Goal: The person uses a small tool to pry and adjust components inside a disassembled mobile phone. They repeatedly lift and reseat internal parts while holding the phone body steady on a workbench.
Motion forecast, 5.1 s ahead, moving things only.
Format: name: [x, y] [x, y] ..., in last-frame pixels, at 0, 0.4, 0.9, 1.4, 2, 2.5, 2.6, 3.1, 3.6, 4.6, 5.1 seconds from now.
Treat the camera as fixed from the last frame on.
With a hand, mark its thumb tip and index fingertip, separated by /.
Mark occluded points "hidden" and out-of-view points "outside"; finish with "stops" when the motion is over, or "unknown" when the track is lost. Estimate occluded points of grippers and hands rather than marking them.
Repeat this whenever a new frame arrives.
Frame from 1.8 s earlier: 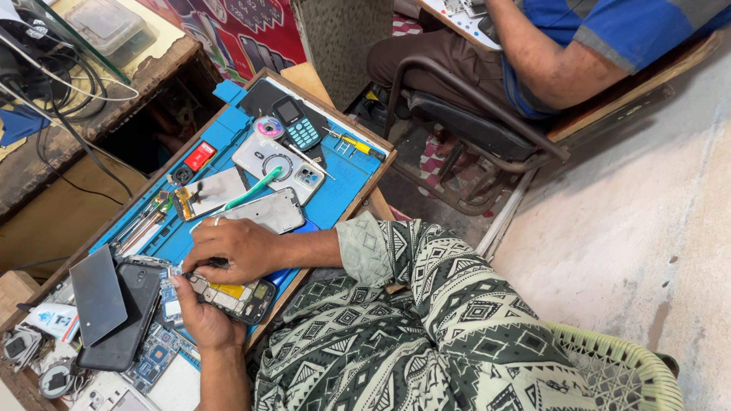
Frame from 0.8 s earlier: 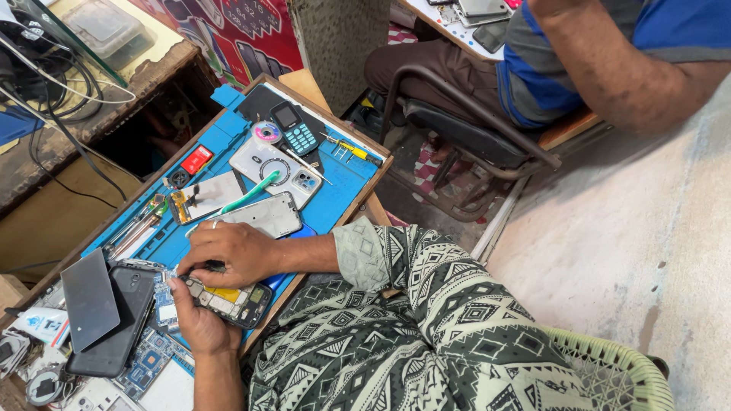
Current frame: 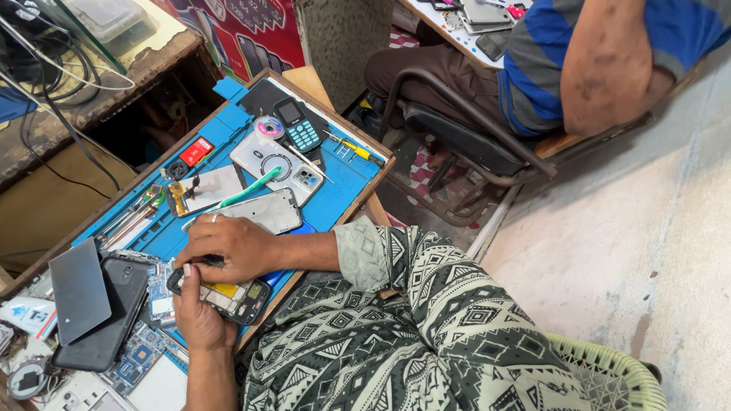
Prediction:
right hand: [196, 273]/[181, 265] [195, 274]/[181, 265] [196, 274]/[183, 266] [198, 274]/[184, 266] [193, 267]/[185, 261] [205, 273]/[193, 268] [204, 274]/[193, 269] [195, 274]/[188, 270] [199, 273]/[195, 265] stops

